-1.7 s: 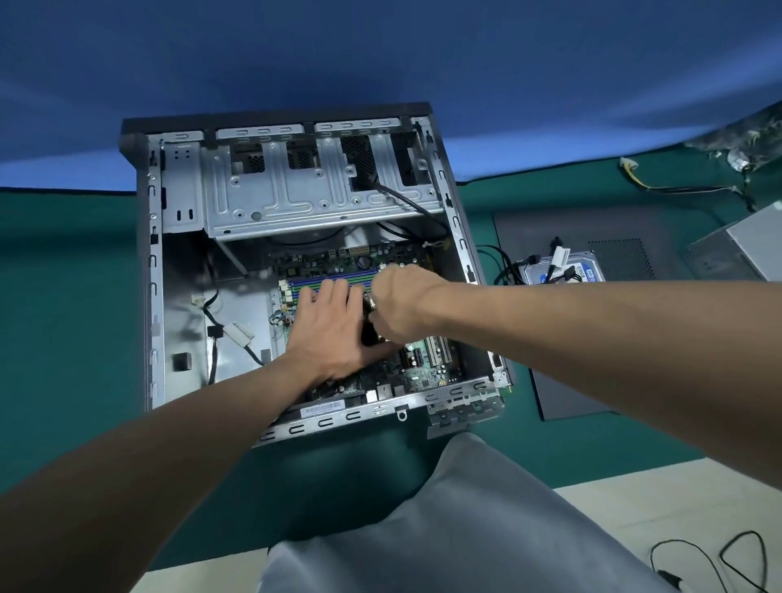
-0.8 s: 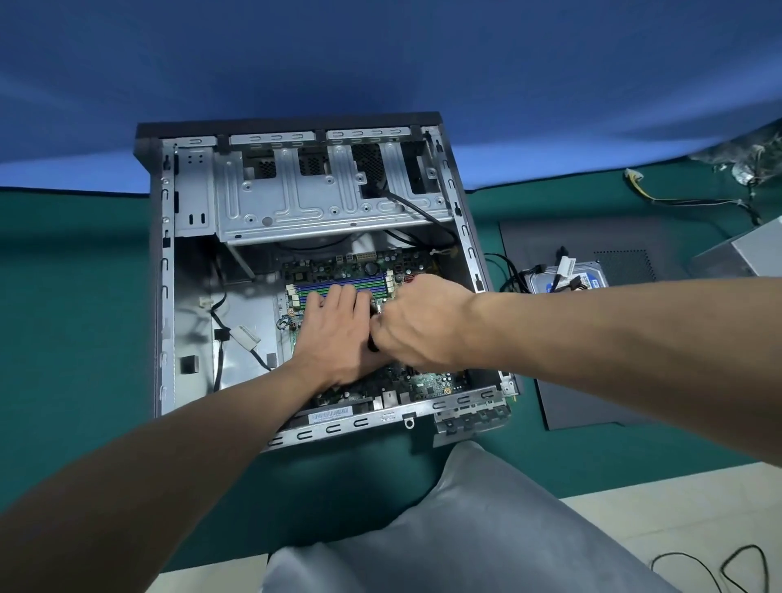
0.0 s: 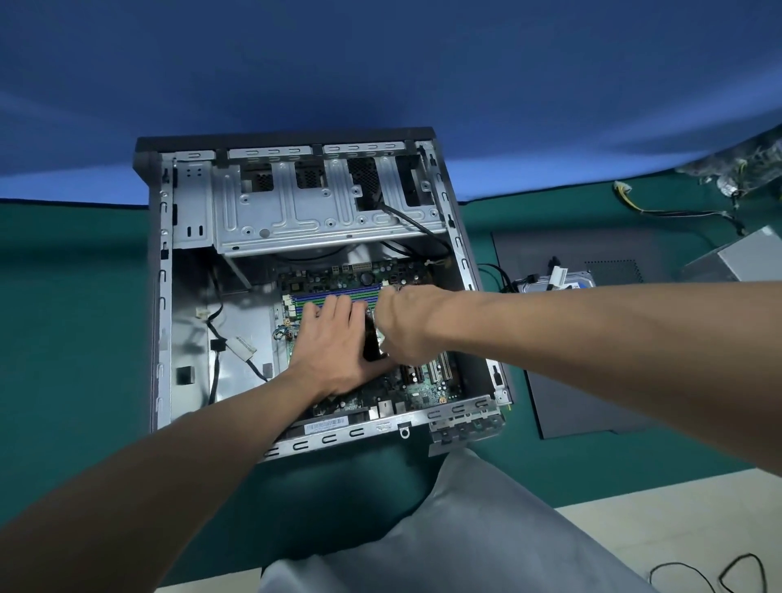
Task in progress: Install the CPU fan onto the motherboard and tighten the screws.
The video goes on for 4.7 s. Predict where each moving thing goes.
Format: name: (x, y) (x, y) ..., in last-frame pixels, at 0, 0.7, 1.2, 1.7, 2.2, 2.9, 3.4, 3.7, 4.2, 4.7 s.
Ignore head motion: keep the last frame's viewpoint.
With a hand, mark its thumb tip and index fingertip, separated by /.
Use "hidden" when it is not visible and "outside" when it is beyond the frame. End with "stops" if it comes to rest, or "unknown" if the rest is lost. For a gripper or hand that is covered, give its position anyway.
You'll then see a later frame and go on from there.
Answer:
right hand: (391, 328)/(386, 311) (371, 337)/(373, 328) (364, 333)/(359, 320) (382, 309)/(367, 291) (385, 325)/(369, 305) (373, 335)/(390, 338) (368, 334)/(388, 333) (388, 328)/(390, 304) (396, 320)/(394, 310) (394, 330)/(386, 308)

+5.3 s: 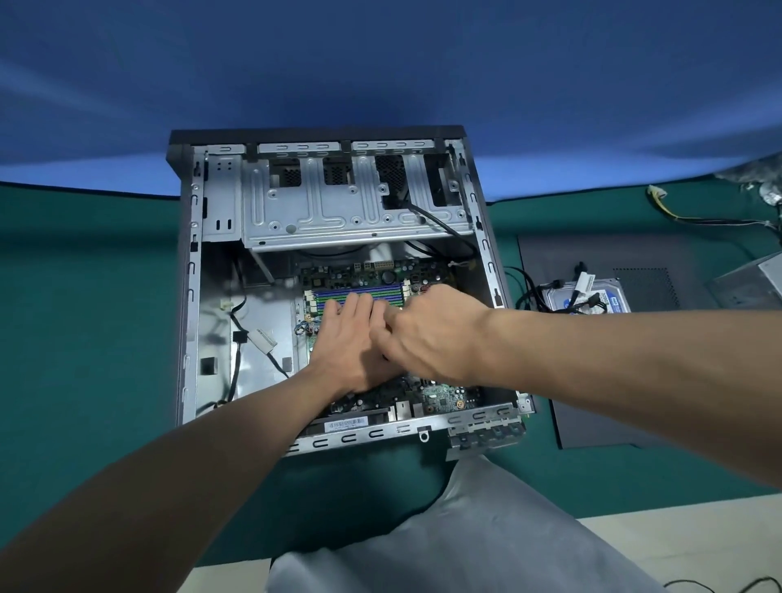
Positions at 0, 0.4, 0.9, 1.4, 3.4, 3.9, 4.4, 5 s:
yellow-handled screwdriver: hidden hidden (429, 291) (442, 250) (318, 295) (315, 297) stops
left hand: (410, 351)/(378, 325) (410, 354)/(380, 319) (430, 363)/(377, 302) (417, 376)/(423, 319) unknown
right hand: (390, 339)/(375, 315) (407, 339)/(397, 318) (420, 292)/(444, 305) (435, 237)/(448, 250) (315, 298)/(344, 297) unknown

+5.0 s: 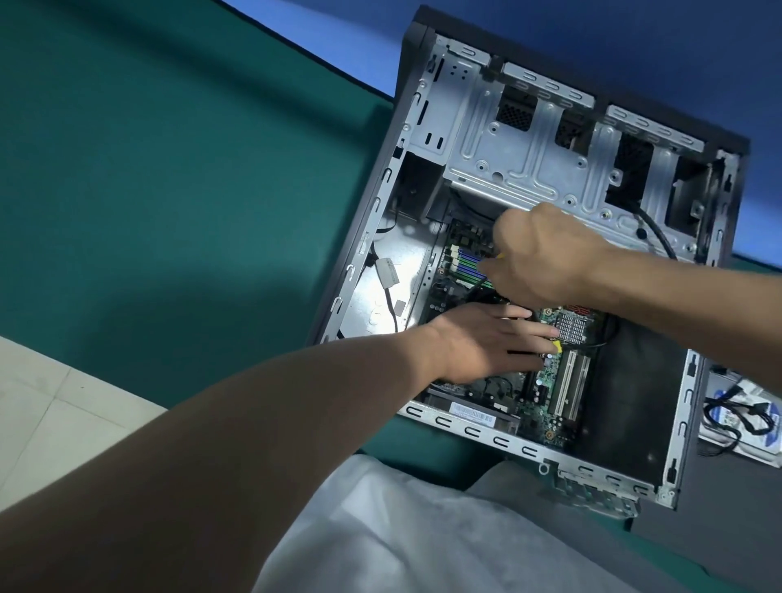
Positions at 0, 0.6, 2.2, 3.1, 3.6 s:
yellow-handled screwdriver: (491, 263) (492, 279) (504, 281) hidden hidden
left hand: (499, 353)/(540, 359) (503, 359)/(537, 360) (555, 356)/(527, 340) (552, 350)/(526, 356) (550, 354)/(526, 366)
right hand: (487, 258)/(523, 263) (492, 259)/(526, 272) (510, 261)/(533, 280) (495, 293)/(510, 292) (478, 287)/(496, 291)

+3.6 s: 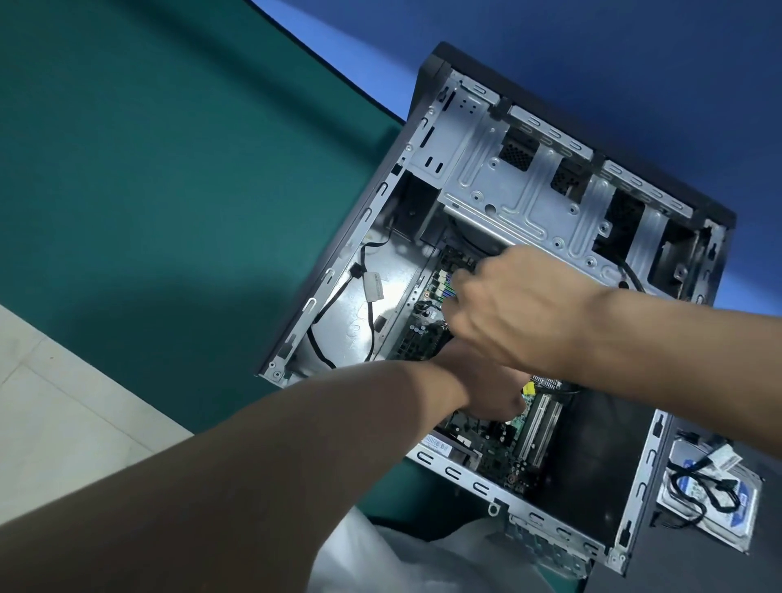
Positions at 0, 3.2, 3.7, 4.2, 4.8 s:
left hand: (521, 394)/(497, 404) (514, 388)/(503, 378) (522, 388)/(500, 390) (523, 390)/(523, 365) (497, 396)/(502, 330)
right hand: (453, 311)/(471, 319) (475, 302)/(485, 312) (466, 292)/(481, 302) (482, 305)/(506, 308) (484, 289)/(492, 289)

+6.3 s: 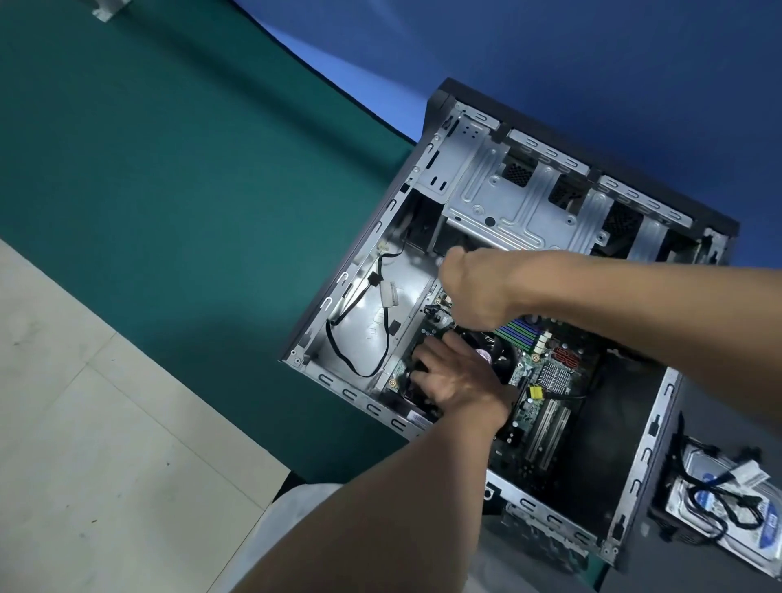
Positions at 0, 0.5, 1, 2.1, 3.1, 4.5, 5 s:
right hand: (462, 298)/(456, 287) (458, 299)/(449, 279) (467, 311)/(456, 292) (465, 301)/(468, 294) (455, 279)/(447, 280) (461, 283)/(488, 297) (463, 298)/(483, 298)

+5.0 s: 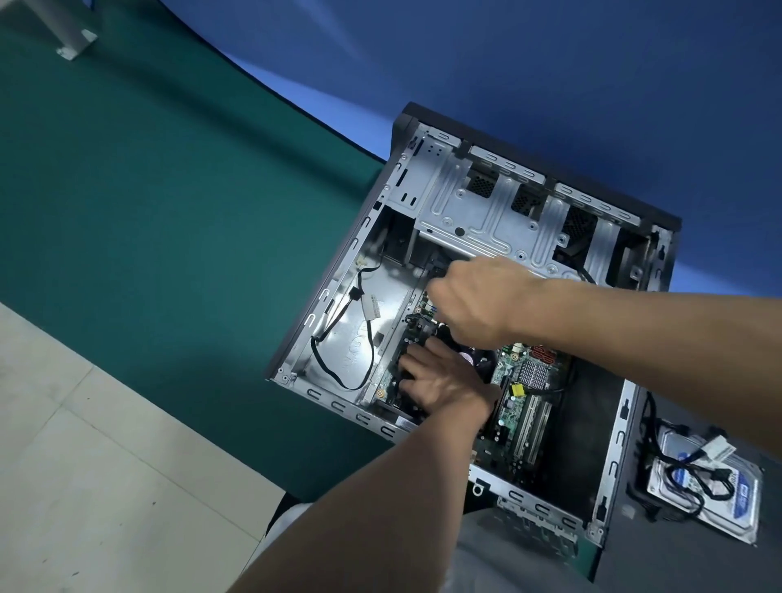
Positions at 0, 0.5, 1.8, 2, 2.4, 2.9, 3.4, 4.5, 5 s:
right hand: (440, 305)/(458, 303) (428, 305)/(438, 301) (457, 287)/(460, 299) (452, 322)/(448, 314) (440, 312)/(436, 299) (454, 310)/(457, 305) (458, 306)/(459, 308) (462, 318)/(466, 319) (452, 318)/(450, 316)

